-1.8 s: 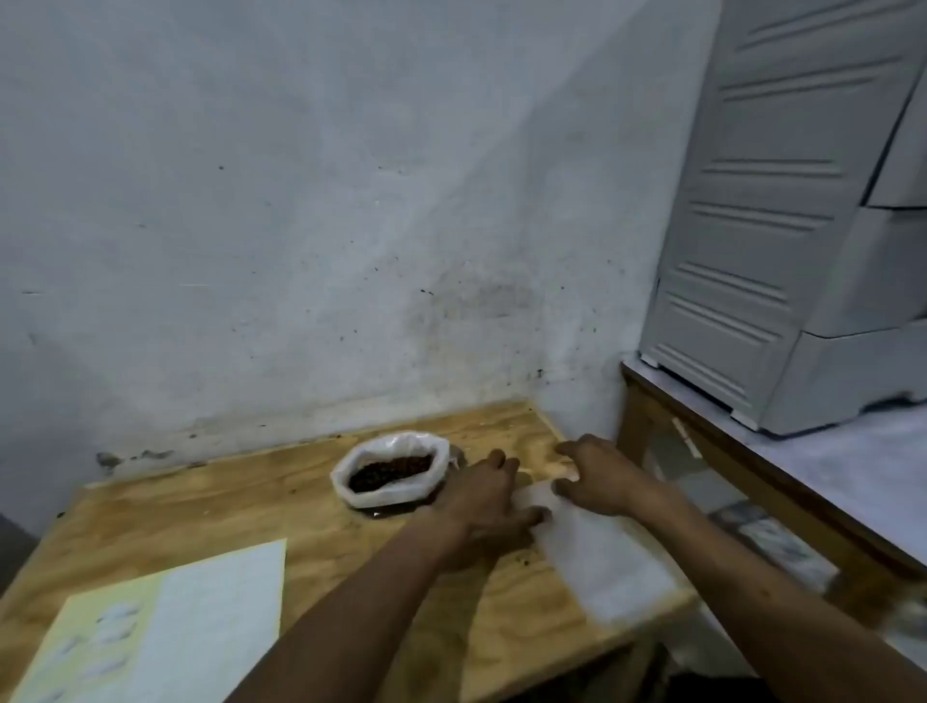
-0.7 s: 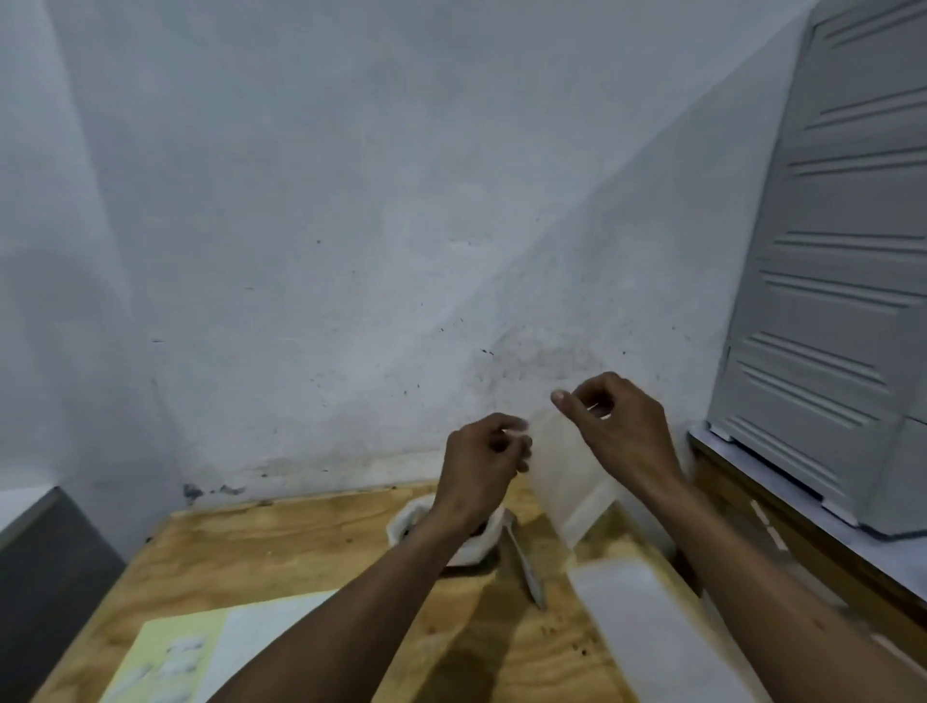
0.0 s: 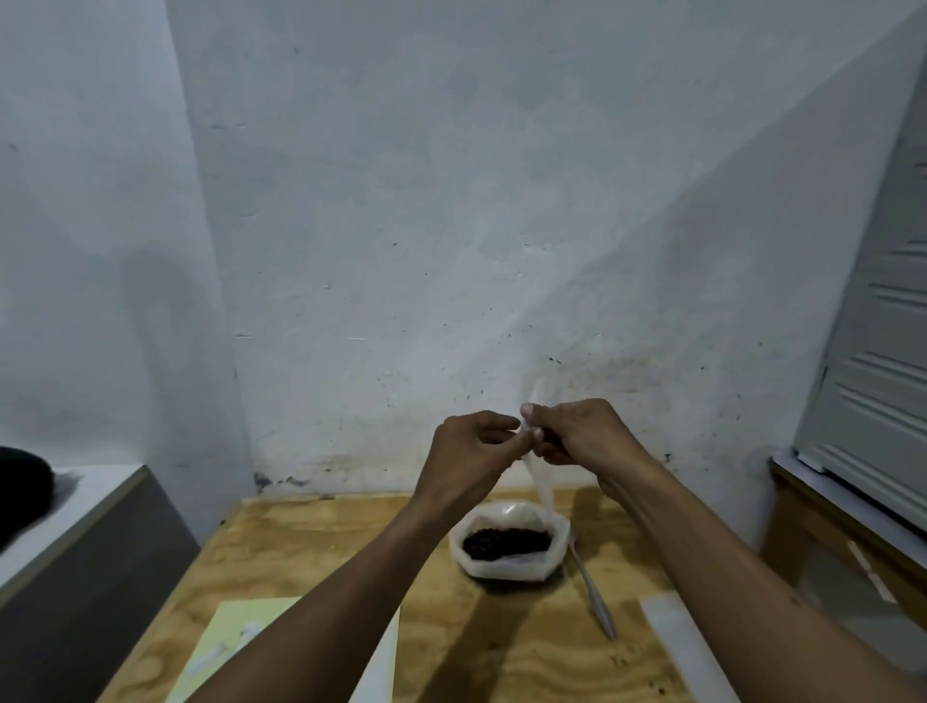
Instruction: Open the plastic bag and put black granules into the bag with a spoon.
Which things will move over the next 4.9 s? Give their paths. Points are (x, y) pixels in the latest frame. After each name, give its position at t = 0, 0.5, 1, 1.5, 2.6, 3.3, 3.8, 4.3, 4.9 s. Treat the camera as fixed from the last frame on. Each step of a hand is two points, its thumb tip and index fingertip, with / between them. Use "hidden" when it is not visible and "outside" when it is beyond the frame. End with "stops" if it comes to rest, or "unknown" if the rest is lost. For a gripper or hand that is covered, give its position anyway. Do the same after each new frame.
clear plastic zip bag: (540, 452) (539, 484) (512, 470) (501, 464) (489, 497) (471, 481) (452, 492) (441, 513) (433, 509)
metal spoon: (589, 583) (589, 583) (589, 583) (589, 583) (589, 583) (592, 508) (553, 480) (547, 534) (529, 466)
left hand: (538, 429)/(519, 427) (498, 441)/(502, 464) (496, 436)/(505, 460) (508, 509)/(490, 415) (510, 515)/(479, 444) (503, 499)/(467, 425) (477, 515)/(445, 440) (466, 546)/(442, 467) (460, 537)/(440, 471)
right hand: (525, 408)/(526, 437) (510, 431)/(510, 463) (518, 432)/(517, 442) (544, 453)/(519, 446) (564, 475)/(564, 474) (607, 496)/(622, 517) (576, 452)/(572, 465) (570, 511)/(563, 525) (558, 448)/(557, 458)

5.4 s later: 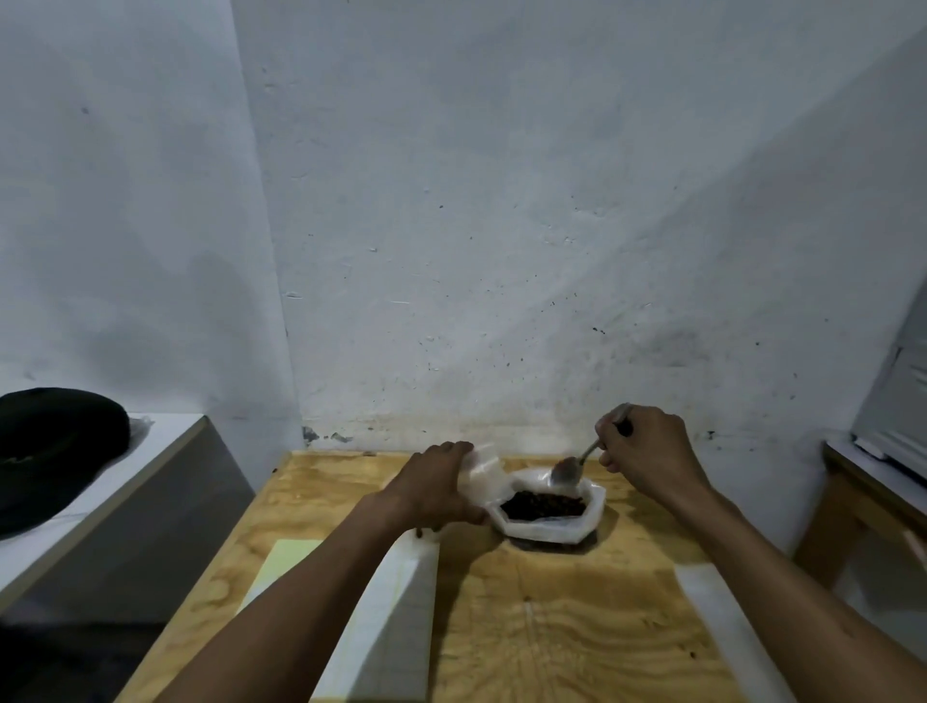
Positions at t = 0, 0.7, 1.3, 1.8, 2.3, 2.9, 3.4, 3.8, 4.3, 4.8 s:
clear plastic zip bag: (472, 483) (465, 475) (479, 480) (494, 470) (463, 477) (447, 477) (441, 481) (464, 468) (509, 451) (488, 512)
metal spoon: (591, 448) (584, 477) (558, 417) (587, 493) (585, 473) (526, 438) (582, 462) (587, 508) stops
left hand: (487, 515)/(474, 446) (492, 498)/(470, 441) (501, 512)/(484, 456) (510, 501)/(489, 430) (481, 506)/(468, 450) (475, 502)/(456, 453) (478, 481)/(453, 438) (505, 435)/(465, 404) (482, 398)/(480, 403) (489, 431)/(497, 441)
right hand: (608, 421)/(602, 442) (609, 467)/(608, 475) (583, 392)/(574, 408) (606, 474)/(596, 492) (614, 467)/(611, 474) (547, 425)/(543, 434) (610, 439)/(600, 453) (549, 473)/(586, 426) (514, 494)/(510, 479) (510, 432)/(511, 428)

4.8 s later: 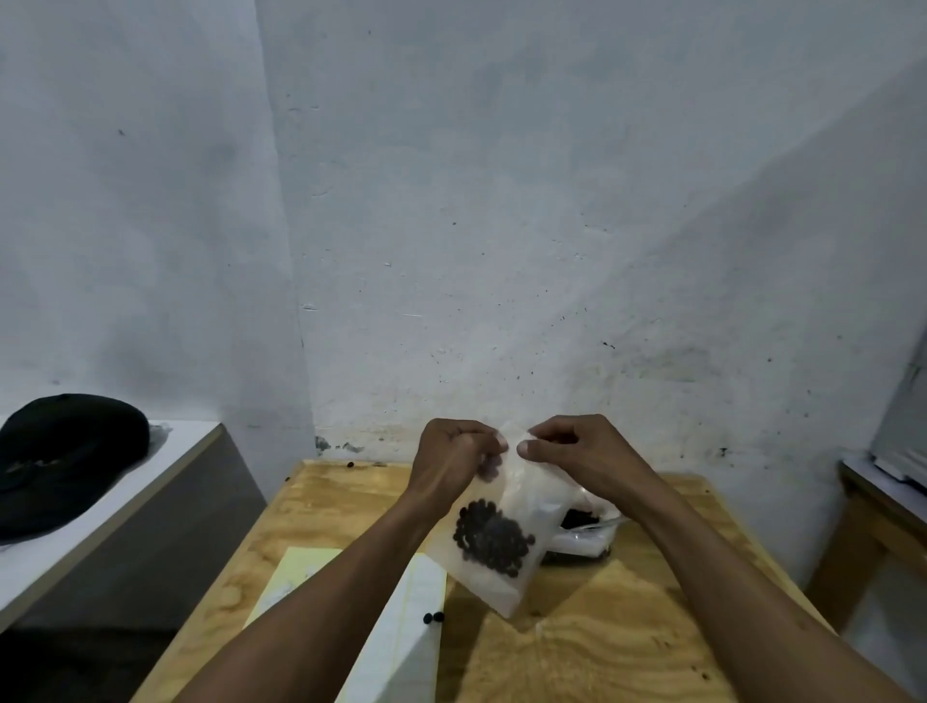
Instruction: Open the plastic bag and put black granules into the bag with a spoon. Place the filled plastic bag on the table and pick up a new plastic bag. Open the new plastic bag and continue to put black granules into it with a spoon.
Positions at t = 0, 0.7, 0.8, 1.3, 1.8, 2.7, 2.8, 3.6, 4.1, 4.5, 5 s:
clear plastic zip bag: (497, 525) (471, 496) (468, 489) (437, 482) (383, 503) stops
clear plastic zip bag: (765, 627) (765, 627) (765, 627) (765, 627) (765, 627) (765, 627) (765, 627) (783, 686) (786, 673) (709, 500) (584, 428)
left hand: (499, 444)/(506, 453) (459, 425)/(464, 434) (453, 420)/(458, 429) (421, 480)/(413, 479) (366, 494)/(361, 470) (383, 463)/(382, 449) (414, 457)/(412, 442) (761, 671)/(691, 589) (747, 651)/(702, 584) (668, 459)/(658, 469) (559, 365)/(551, 382)
right hand: (519, 445)/(521, 441) (512, 437)/(528, 467) (504, 429)/(531, 466) (439, 488)/(459, 492) (384, 513)/(401, 477) (422, 469)/(430, 440) (454, 453)/(459, 431) (770, 622)/(808, 650) (790, 605)/(795, 586) (726, 428)/(745, 462) (574, 353)/(574, 378)

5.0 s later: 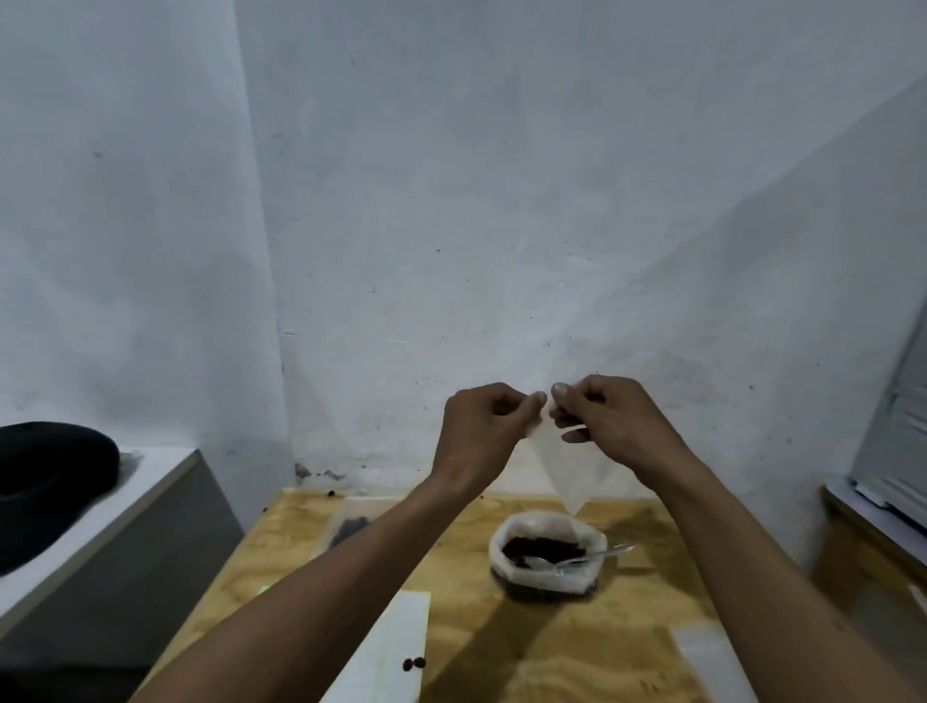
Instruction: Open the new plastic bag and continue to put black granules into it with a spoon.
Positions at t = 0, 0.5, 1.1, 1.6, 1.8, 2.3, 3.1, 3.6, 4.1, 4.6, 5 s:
clear plastic zip bag: (569, 457) (524, 463) (526, 467) (518, 473) (511, 474) (485, 537) (482, 550) (468, 526) (471, 545) (482, 537) (463, 527)
metal spoon: (579, 558) (579, 558) (579, 558) (579, 558) (579, 558) (573, 530) (586, 543) (588, 473) (596, 498) (578, 534) (596, 484)
left hand: (541, 399)/(533, 415) (484, 423)/(490, 439) (527, 508)/(527, 418) (535, 505)/(519, 425) (529, 494)/(507, 428) (526, 521)/(497, 478) (529, 528)/(500, 487) (498, 533)/(476, 471) (513, 519)/(490, 499) (533, 515)/(505, 492) (499, 529)/(476, 472)
right hand: (556, 386)/(557, 410) (526, 447)/(537, 475) (570, 456)/(537, 462) (523, 463)/(518, 459) (555, 448)/(552, 449) (599, 511)/(616, 533) (633, 530)/(624, 550) (634, 452)/(628, 472) (631, 460)/(645, 493) (625, 526)/(615, 549) (648, 469)/(640, 489)

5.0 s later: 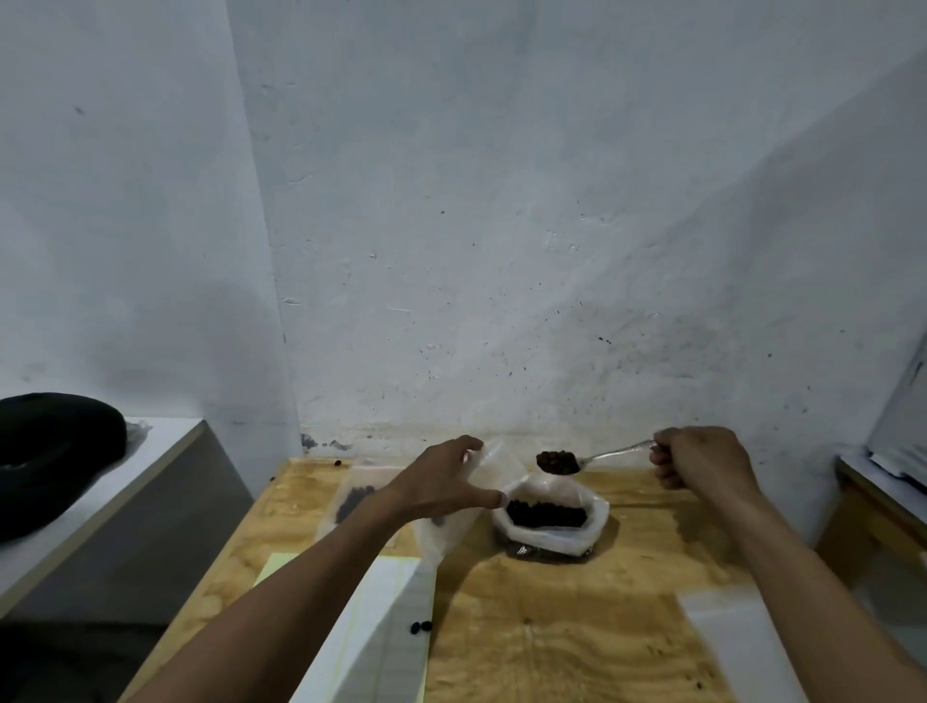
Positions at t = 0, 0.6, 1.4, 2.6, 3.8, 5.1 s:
clear plastic zip bag: (469, 496) (474, 518) (474, 510) (474, 477) (451, 499) (456, 464)
metal spoon: (605, 454) (607, 464) (601, 486) (590, 521) stops
left hand: (506, 497)/(483, 442) (522, 491)/(503, 472) (514, 480)/(496, 470) (499, 433)/(449, 422) (458, 415)/(462, 423) (440, 420)/(432, 426)
right hand: (660, 439)/(651, 458) (646, 427)/(651, 457) (655, 475)/(644, 499) (616, 477)/(638, 476) (477, 426)/(477, 429) (450, 482)/(451, 473)

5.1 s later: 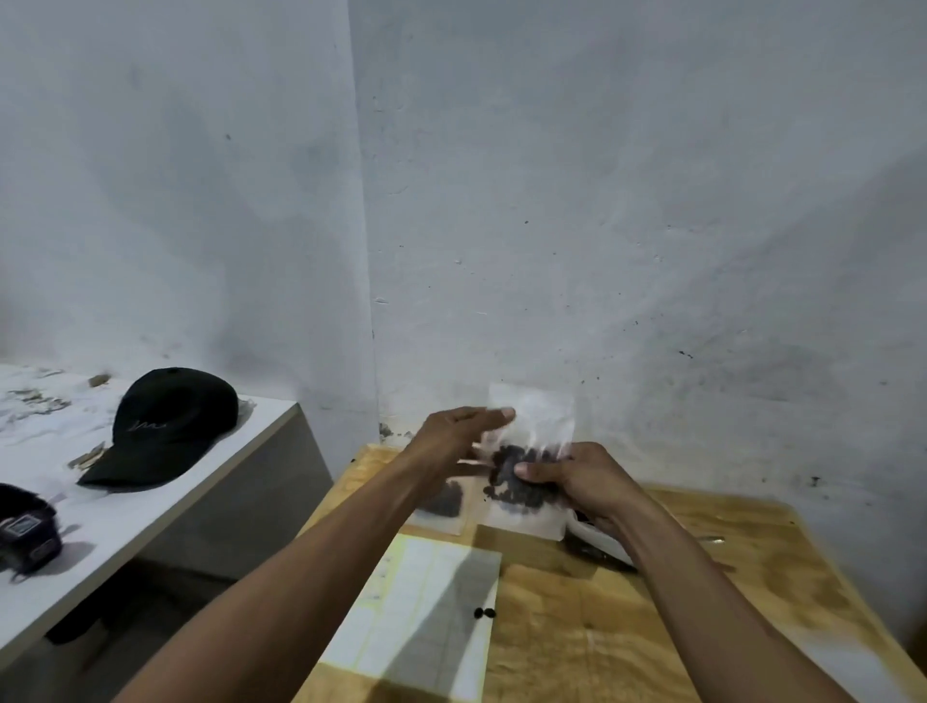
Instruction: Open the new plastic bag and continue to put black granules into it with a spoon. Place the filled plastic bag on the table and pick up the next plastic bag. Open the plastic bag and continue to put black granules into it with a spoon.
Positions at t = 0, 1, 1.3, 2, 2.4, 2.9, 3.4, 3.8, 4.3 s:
clear plastic zip bag: (527, 461) (428, 483) (427, 480) (439, 483) stops
clear plastic zip bag: (847, 670) (847, 670) (847, 670) (847, 670) (847, 670) outside outside (731, 486) (669, 471)
left hand: (513, 418)/(504, 424) (424, 479)/(407, 484) (421, 477)/(410, 487) (457, 453)/(443, 440) (611, 472)/(604, 461) outside/(772, 656) (771, 584)/(763, 585) (672, 428)/(685, 430) (626, 425)/(629, 421)
right hand: (519, 479)/(520, 471) (446, 482)/(460, 498) (446, 479)/(459, 498) (491, 469)/(509, 455) (671, 481)/(683, 467) (862, 686)/outside (879, 609)/(891, 579) (735, 392)/(722, 446) (639, 397)/(634, 432)

